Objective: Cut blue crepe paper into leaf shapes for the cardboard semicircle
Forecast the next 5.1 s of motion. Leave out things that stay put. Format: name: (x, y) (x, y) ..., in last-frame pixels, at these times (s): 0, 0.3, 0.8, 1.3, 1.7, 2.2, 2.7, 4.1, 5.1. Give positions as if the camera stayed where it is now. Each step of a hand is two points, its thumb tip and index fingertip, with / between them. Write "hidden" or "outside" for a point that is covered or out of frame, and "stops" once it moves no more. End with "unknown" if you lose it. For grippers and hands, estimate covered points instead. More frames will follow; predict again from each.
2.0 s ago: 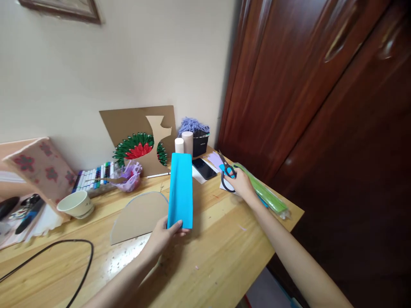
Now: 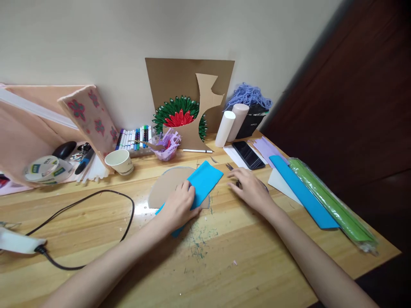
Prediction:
blue crepe paper sheet: (195, 190) (194, 185) (188, 221) (197, 210) (197, 209) (197, 212) (198, 210) (190, 184) (191, 186)
left hand: (201, 208)/(194, 199) (189, 201)/(190, 202) (189, 203)/(188, 209) (184, 187)/(187, 192) (185, 187)/(189, 186) (186, 195)/(187, 190) (174, 184)/(174, 188) (175, 205)/(174, 211) (181, 224)/(182, 203)
right hand: (230, 183)/(228, 179) (206, 192)/(203, 194) (210, 195)/(207, 200) (208, 185)/(204, 186) (206, 184)/(202, 184) (201, 198)/(194, 184) (211, 185)/(211, 186) (206, 199)/(207, 201) (220, 210)/(203, 202)

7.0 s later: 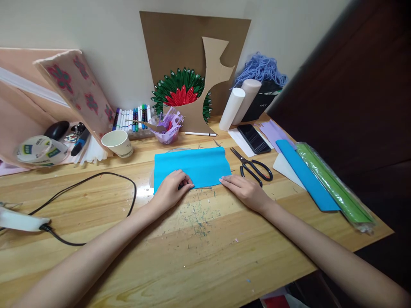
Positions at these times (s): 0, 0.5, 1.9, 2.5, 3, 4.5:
blue crepe paper sheet: (192, 168) (193, 167) (192, 182) (188, 183) (189, 185) (187, 168)
right hand: (231, 186)/(220, 182) (225, 185)/(217, 183) (211, 171)/(207, 170) (207, 170)/(209, 172) (208, 171)/(209, 168) (213, 177)/(210, 176)

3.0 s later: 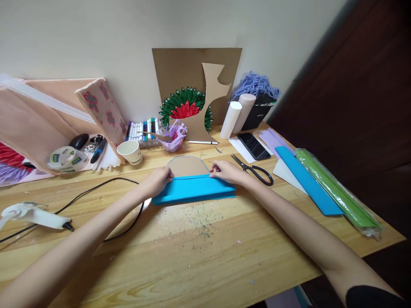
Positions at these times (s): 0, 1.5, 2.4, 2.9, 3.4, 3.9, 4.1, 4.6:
blue crepe paper sheet: (193, 189) (192, 173) (192, 173) (192, 172) (193, 172) (194, 171) (200, 175) (196, 193)
left hand: (171, 178)/(172, 179) (176, 191)/(179, 189) (175, 187)/(175, 192) (177, 187)/(172, 187) (173, 186)/(176, 190) (173, 183)/(173, 184) (170, 179)/(170, 181) (168, 180)/(169, 182)
right hand: (211, 176)/(212, 174) (216, 181)/(213, 181) (219, 181)/(217, 184) (220, 178)/(216, 182) (221, 182)/(218, 184) (222, 173)/(219, 174) (235, 167)/(230, 167) (219, 172)/(218, 174)

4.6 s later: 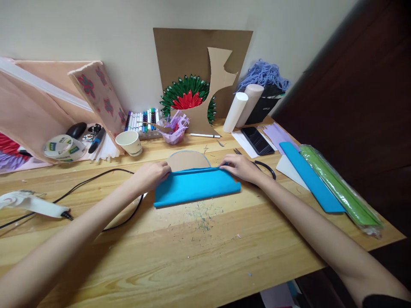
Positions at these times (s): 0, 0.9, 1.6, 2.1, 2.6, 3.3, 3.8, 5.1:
blue crepe paper sheet: (196, 187) (192, 192) (198, 192) (197, 190) (196, 177) (195, 171) (196, 170) (198, 187)
left hand: (168, 173)/(169, 175) (170, 195)/(174, 180) (170, 194)/(167, 179) (171, 178)/(173, 176) (165, 164)/(166, 167) (170, 180)/(169, 185) (172, 179)/(169, 175) (171, 179)/(173, 181)
right hand: (221, 166)/(219, 168) (192, 190)/(192, 169) (223, 181)/(222, 165) (218, 174)/(216, 171) (219, 164)/(220, 165) (221, 178)/(219, 181) (221, 182)/(219, 183) (220, 172)/(218, 174)

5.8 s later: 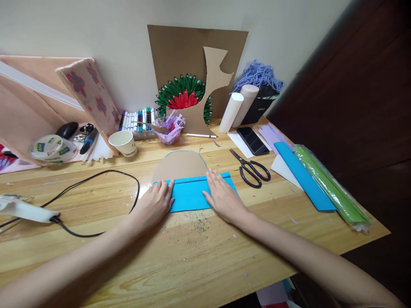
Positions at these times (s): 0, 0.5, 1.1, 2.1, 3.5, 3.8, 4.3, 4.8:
blue crepe paper sheet: (192, 193) (192, 192) (193, 190) (189, 166) (189, 170) (190, 168) (193, 181) (194, 186)
left hand: (172, 198)/(174, 183) (173, 197)/(173, 184) (169, 184)/(170, 179) (158, 177)/(164, 177) (170, 185)/(171, 179) (169, 180)/(167, 183) (171, 175)/(169, 178) (162, 187)/(171, 183)
right hand: (203, 191)/(202, 174) (202, 194)/(199, 176) (218, 178)/(215, 175) (218, 173)/(207, 170) (214, 187)/(207, 174) (216, 177)/(212, 176) (220, 168)/(218, 169) (218, 176)/(214, 178)

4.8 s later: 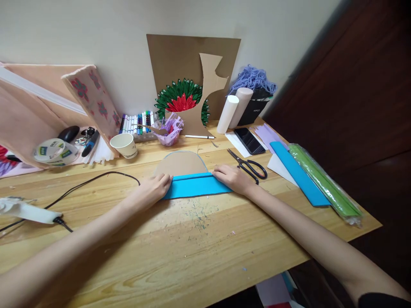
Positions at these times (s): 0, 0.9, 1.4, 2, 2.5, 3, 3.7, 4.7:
blue crepe paper sheet: (193, 186) (190, 184) (189, 177) (188, 162) (189, 168) (187, 166) (187, 168) (189, 178)
left hand: (162, 187)/(171, 183) (168, 181)/(168, 181) (165, 181)/(168, 181) (169, 167)/(172, 166) (170, 172)/(171, 173) (169, 174)/(178, 172) (166, 178)/(176, 174) (163, 178)/(167, 179)
right hand: (216, 176)/(213, 178) (213, 178)/(212, 176) (215, 174)/(211, 177) (211, 162)/(209, 167) (210, 171)/(208, 172) (206, 175)/(196, 172) (219, 181)/(214, 170) (211, 172)/(209, 172)

